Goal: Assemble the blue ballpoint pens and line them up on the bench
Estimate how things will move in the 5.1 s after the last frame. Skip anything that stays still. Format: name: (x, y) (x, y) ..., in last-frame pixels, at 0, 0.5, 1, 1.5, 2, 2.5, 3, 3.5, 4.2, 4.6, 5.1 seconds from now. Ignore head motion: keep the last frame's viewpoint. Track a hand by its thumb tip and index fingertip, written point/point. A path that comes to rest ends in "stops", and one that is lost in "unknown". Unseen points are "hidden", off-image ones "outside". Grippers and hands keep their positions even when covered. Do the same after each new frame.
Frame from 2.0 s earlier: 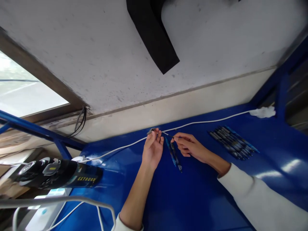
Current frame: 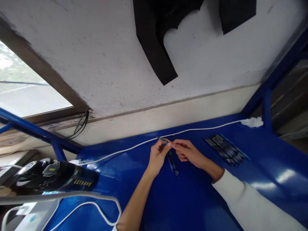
blue ballpoint pen: (165, 142) (151, 137) (141, 135) (138, 135) (134, 136) (151, 135) (155, 137) (152, 139) (148, 139) stops
left hand: (172, 143)/(171, 144) (153, 136)/(155, 138) (141, 133)/(143, 135) (137, 133)/(139, 135) (134, 133)/(138, 134) (153, 135)/(157, 135) (159, 137)/(163, 137) (159, 138)/(161, 139) (157, 138)/(158, 136) (155, 137)/(157, 137) (154, 137)/(157, 136)
right hand: (172, 144)/(174, 150) (177, 138)/(175, 144) (177, 138)/(175, 144) (152, 144)/(156, 143) (150, 144)/(156, 146) (167, 136)/(173, 141) (167, 137)/(172, 141) (165, 137)/(166, 143) (166, 139)/(162, 142) (164, 141)/(163, 139) (164, 142)/(162, 140)

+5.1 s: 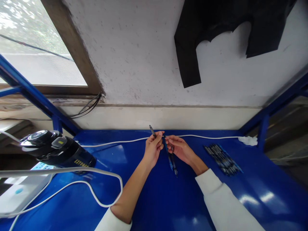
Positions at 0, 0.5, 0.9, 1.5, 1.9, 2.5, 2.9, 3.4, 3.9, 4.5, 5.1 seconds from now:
blue ballpoint pen: (154, 134) (158, 135) (160, 136) (160, 137) (160, 136) (156, 135) (161, 136) (158, 132) (158, 131) (155, 131) (159, 136)
left hand: (163, 133)/(163, 133) (167, 136)/(168, 135) (170, 137)/(169, 137) (171, 138)/(170, 139) (171, 139)/(170, 138) (167, 135)/(167, 134) (171, 137)/(169, 135) (160, 130)/(166, 131) (161, 131)/(164, 130) (160, 132)/(159, 130) (161, 131)/(160, 130)
right hand: (170, 141)/(167, 139) (169, 140)/(168, 143) (173, 135)/(174, 139) (172, 137)/(172, 138) (171, 138)/(170, 139) (167, 141)/(165, 143) (168, 140)/(166, 144) (178, 133)/(172, 133) (176, 133)/(170, 134) (174, 134)/(170, 135) (161, 146)/(162, 153)

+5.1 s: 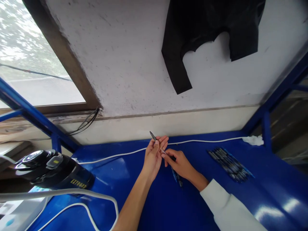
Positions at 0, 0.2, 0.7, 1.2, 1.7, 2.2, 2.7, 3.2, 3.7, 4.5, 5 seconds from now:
blue ballpoint pen: (159, 145) (160, 145) (165, 146) (166, 146) (167, 146) (173, 149) (171, 147) (171, 145) (171, 147) stops
left hand: (160, 140)/(159, 139) (161, 141)/(162, 139) (168, 145)/(170, 144) (167, 144)/(166, 141) (169, 146)/(168, 143) (173, 149)/(173, 146) stops
right hand: (162, 155)/(164, 163) (163, 154)/(165, 162) (167, 151)/(167, 151) (167, 151)/(168, 153) (169, 150)/(169, 150) (174, 152)/(174, 153) (175, 151)/(172, 152) (174, 150)/(172, 150) (173, 151)/(173, 150) (173, 152)/(172, 151) (173, 152)/(174, 153)

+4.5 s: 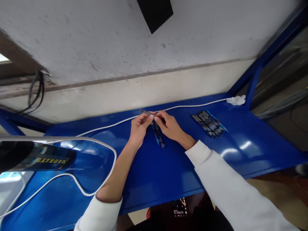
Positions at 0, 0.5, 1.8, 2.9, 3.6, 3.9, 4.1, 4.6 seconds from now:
blue ballpoint pen: (152, 115) (152, 116) (147, 114) (145, 113) (145, 113) (146, 113) (154, 108) (169, 101)
left hand: (154, 116)/(155, 114) (154, 117)/(155, 114) (149, 113)/(150, 114) (147, 112)/(149, 115) (147, 112)/(149, 114) (148, 113)/(151, 112) (153, 115)/(154, 113) (151, 123)/(153, 119)
right hand: (155, 119)/(155, 119) (154, 119)/(156, 120) (157, 113)/(157, 120) (156, 115)/(156, 117) (154, 116)/(154, 119) (156, 114)/(155, 121) (164, 109)/(165, 112) (177, 100)/(179, 102)

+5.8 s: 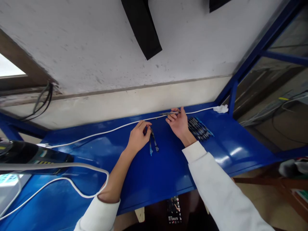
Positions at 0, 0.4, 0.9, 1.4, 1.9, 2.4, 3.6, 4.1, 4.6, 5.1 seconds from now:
blue ballpoint pen: (171, 114) (160, 140) (157, 139) (155, 138) stops
blue ballpoint pen: hidden hidden hidden hidden hidden hidden (185, 129) (169, 114) (165, 123) (148, 112)
left hand: (149, 127)/(152, 126) (156, 129)/(159, 127) (155, 134)/(161, 134) (152, 130)/(158, 129) (151, 129)/(157, 129) (162, 131)/(169, 130) (184, 132)/(186, 130) (171, 119)/(170, 114) (165, 123)/(166, 121) (148, 114)/(150, 115)
right hand: (181, 104)/(175, 111) (156, 142)/(154, 136) (183, 219)/(177, 205) (182, 218)/(177, 205) (181, 215)/(179, 198) (177, 220)/(174, 203) (175, 215)/(174, 203) unknown

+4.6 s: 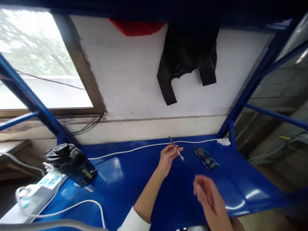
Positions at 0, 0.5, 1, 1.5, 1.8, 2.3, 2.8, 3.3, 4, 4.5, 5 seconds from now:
blue ballpoint pen: (176, 148) (162, 138) (170, 135) (168, 138) (162, 141) (162, 144) (162, 145) (163, 143) (159, 143) (155, 140) (157, 140)
left hand: (177, 148)/(177, 147) (164, 139)/(164, 140) (159, 139)/(160, 137) (161, 139)/(162, 136) (160, 139)/(161, 138) (160, 140)/(158, 145) (161, 140)/(156, 147) (162, 141)/(160, 139) (156, 138)/(155, 140) (147, 137)/(148, 136) (151, 138)/(152, 137)
right hand: (194, 187)/(191, 175) (164, 142)/(162, 144) (175, 136)/(170, 141) (172, 139)/(168, 142) (167, 143)/(164, 149) (164, 148)/(164, 148) (164, 149)/(163, 147) (166, 146)/(164, 146) stops

